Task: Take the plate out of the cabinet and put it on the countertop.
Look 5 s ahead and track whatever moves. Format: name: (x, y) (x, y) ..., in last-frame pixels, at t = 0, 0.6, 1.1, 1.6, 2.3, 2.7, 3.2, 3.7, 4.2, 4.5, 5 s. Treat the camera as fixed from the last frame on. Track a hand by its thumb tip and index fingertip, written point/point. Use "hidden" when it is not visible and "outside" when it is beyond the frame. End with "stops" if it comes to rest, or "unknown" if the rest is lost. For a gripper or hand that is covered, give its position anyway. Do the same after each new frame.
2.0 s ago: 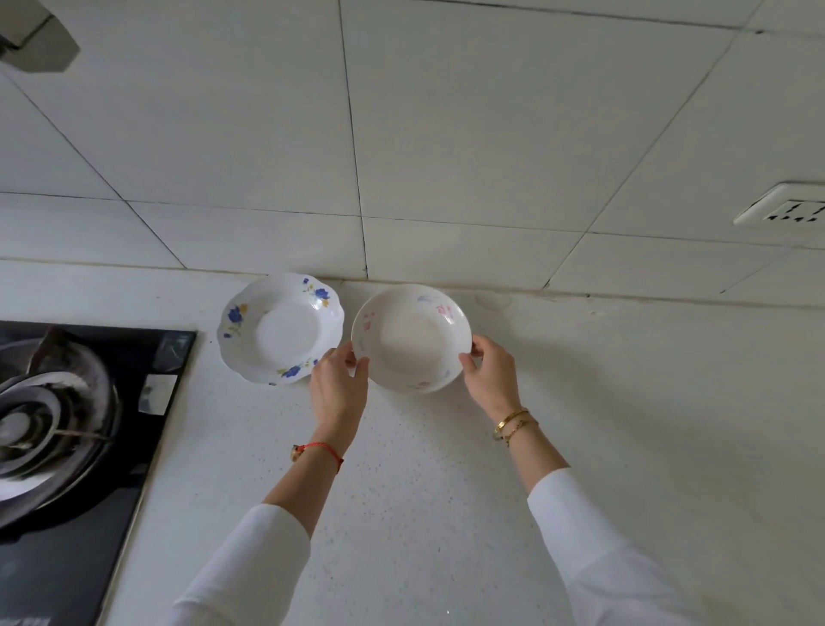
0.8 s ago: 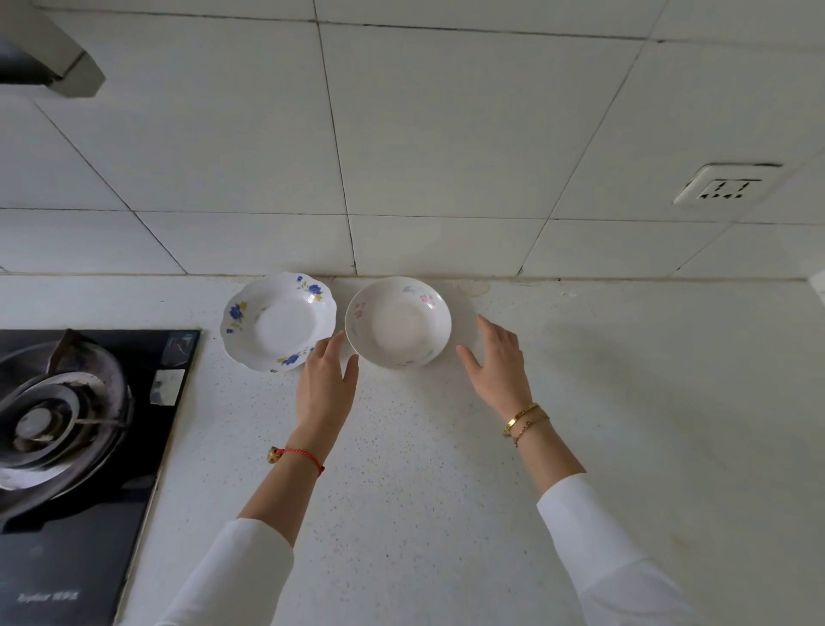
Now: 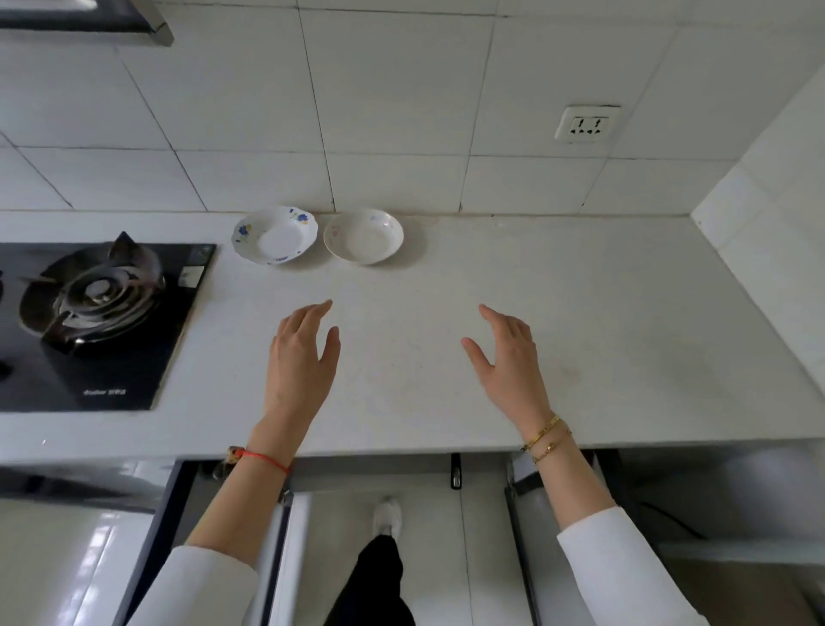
white scalloped plate with red and orange pattern: hidden (478, 425) (478, 425) (478, 425) (478, 425) (478, 425) (478, 425) (476, 419) (470, 428) (466, 436) (464, 438)
left hand: (332, 330)/(327, 303) (371, 529)/(366, 483) (412, 510)/(415, 481) (428, 481)/(431, 468) (425, 446)/(427, 435) (426, 431)/(427, 424) (443, 406)/(439, 406) (447, 406)/(442, 398) (439, 416)/(438, 408) (433, 420)/(435, 412) (433, 425)/(429, 412)
right hand: (468, 339)/(484, 307) (547, 531)/(559, 478) (545, 514)/(553, 483) (506, 478)/(513, 462) (492, 452)/(500, 438) (495, 439)/(505, 426) (505, 421)/(515, 412) (504, 416)/(504, 411) (495, 425)/(496, 413) (487, 431)/(489, 420) (485, 432)/(489, 417)

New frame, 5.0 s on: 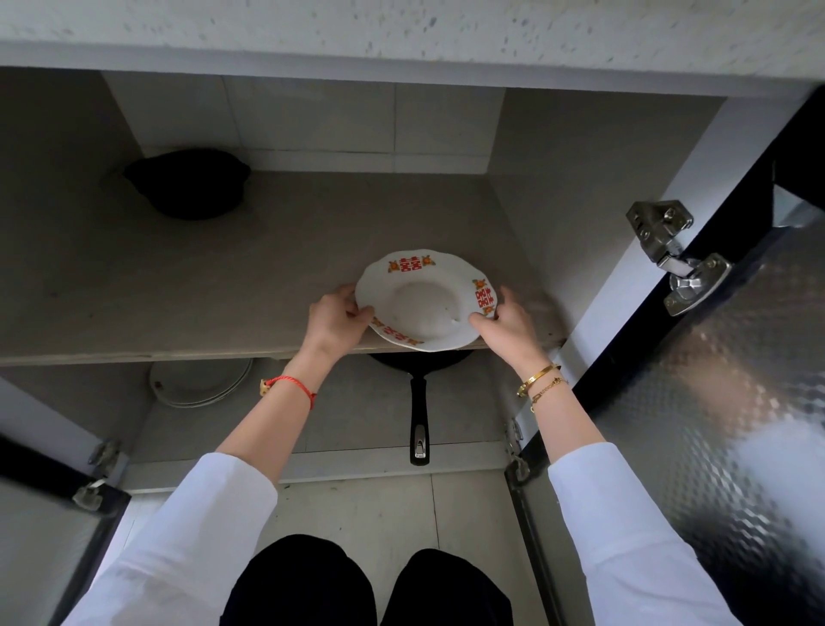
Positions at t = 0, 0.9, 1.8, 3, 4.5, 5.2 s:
white scalloped plate with red and orange pattern: (425, 299) (358, 346) (284, 429) hidden hidden outside
left hand: (368, 306)/(363, 288) (294, 364)/(297, 344) (222, 455)/(212, 404) unknown
right hand: (471, 314)/(478, 294) (424, 366)/(422, 328) (389, 438)/(383, 382) unknown

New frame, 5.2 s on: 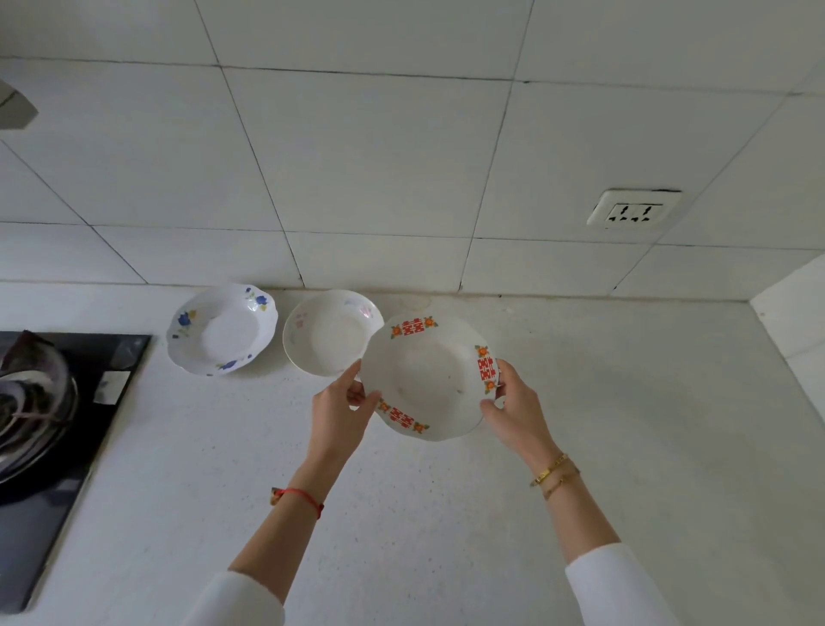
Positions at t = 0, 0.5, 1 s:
white scalloped plate with red and orange pattern: (429, 377) (441, 341) (446, 332)
left hand: (380, 394)/(368, 356) (401, 357)/(395, 333) (408, 348)/(401, 325)
right hand: (485, 403)/(477, 369) (489, 361)/(484, 335) (490, 351)/(489, 326)

